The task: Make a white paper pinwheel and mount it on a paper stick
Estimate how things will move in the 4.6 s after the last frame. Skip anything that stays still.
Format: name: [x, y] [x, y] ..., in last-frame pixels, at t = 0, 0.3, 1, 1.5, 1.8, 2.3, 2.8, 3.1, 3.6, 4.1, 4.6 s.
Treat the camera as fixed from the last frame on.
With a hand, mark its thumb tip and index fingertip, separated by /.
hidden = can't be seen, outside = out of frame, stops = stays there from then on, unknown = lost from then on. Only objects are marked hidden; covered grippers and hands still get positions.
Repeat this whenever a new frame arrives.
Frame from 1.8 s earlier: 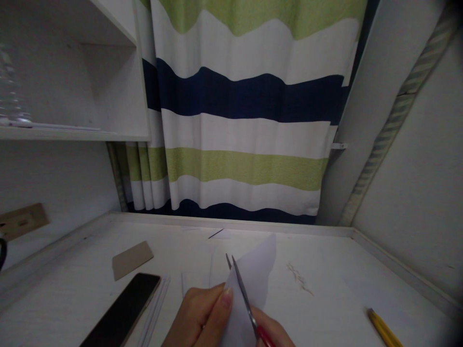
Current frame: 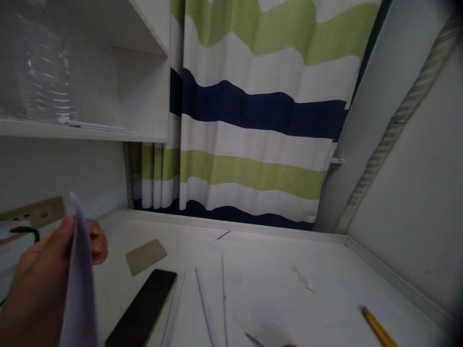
white paper sheet: hidden hidden hidden [219, 256] [220, 260] [224, 265] [238, 261] [233, 265] [245, 253] [238, 244] [281, 239]
rolled white paper stick: [206, 308] [206, 308] [206, 308] [206, 308] [206, 308] [206, 308] [206, 308] [206, 308] [206, 308] [206, 308] [202, 285]
thin white paper strip: [224, 299] [224, 299] [224, 299] [224, 299] [224, 299] [224, 299] [224, 299] [224, 299] [224, 299] [224, 299] [226, 257]

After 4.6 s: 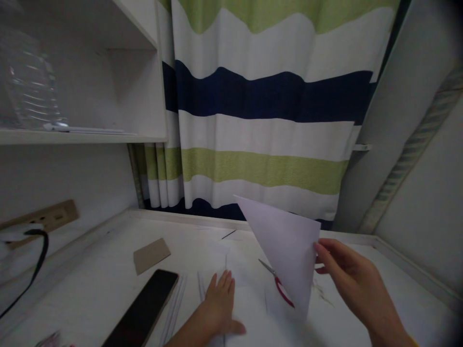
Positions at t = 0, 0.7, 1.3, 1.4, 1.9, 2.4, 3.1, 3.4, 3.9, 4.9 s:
white paper sheet: [286, 246] [286, 255] [254, 261] [242, 262] [260, 253] [266, 272] [265, 282] [259, 283] [244, 272] [270, 283]
rolled white paper stick: [202, 291] outside hidden hidden hidden hidden hidden hidden hidden hidden
thin white paper strip: [226, 262] [211, 286] hidden hidden hidden hidden hidden hidden hidden hidden
left hand: [251, 335]/[238, 281] [219, 317]/[214, 271] [233, 235]/[257, 243] [227, 231]/[256, 248] [231, 251]/[231, 265] [222, 257]/[226, 260] [212, 250]/[221, 245] [202, 252]/[220, 246] [198, 245]/[216, 239] unknown
right hand: [316, 250]/[311, 247] [313, 250]/[310, 250] [267, 262]/[262, 266] [264, 262]/[260, 266] [311, 241]/[310, 239] [327, 247]/[325, 241] [327, 255]/[326, 245] [319, 259]/[321, 249] [313, 246]/[302, 243] [312, 263]/[306, 260]

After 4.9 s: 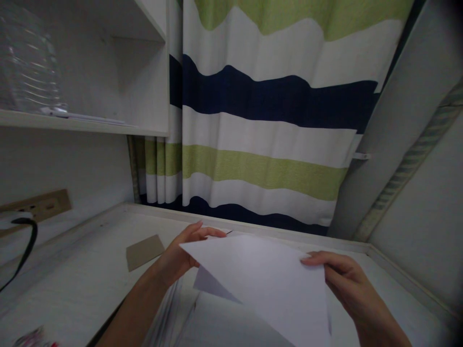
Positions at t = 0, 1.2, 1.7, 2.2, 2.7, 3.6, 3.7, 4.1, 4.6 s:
white paper sheet: [268, 284] [265, 284] [265, 291] [254, 277] [254, 321] [259, 307] [258, 307] [254, 309] [254, 311]
right hand: [311, 266]/[305, 264] [309, 266]/[295, 254] [308, 263]/[304, 259] [312, 256]/[314, 265] [260, 309]/[256, 279] [263, 280]/[258, 275] [263, 280]/[260, 275] [258, 284]/[259, 274] [256, 288]/[257, 278]

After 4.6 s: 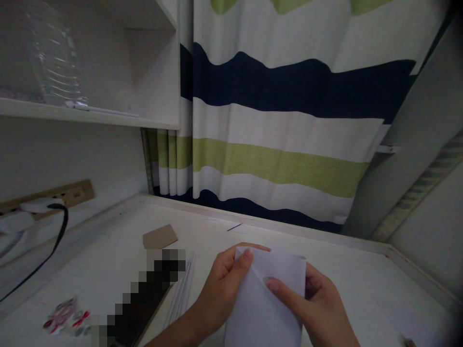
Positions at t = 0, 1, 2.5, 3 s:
white paper sheet: [266, 301] [266, 313] stops
left hand: [252, 251]/[265, 252] [255, 245]/[268, 252] [251, 244]/[261, 243] [255, 246]/[265, 246]
right hand: [268, 280]/[269, 270] [271, 274]/[270, 263] [272, 270]/[270, 265] [289, 257]/[293, 282]

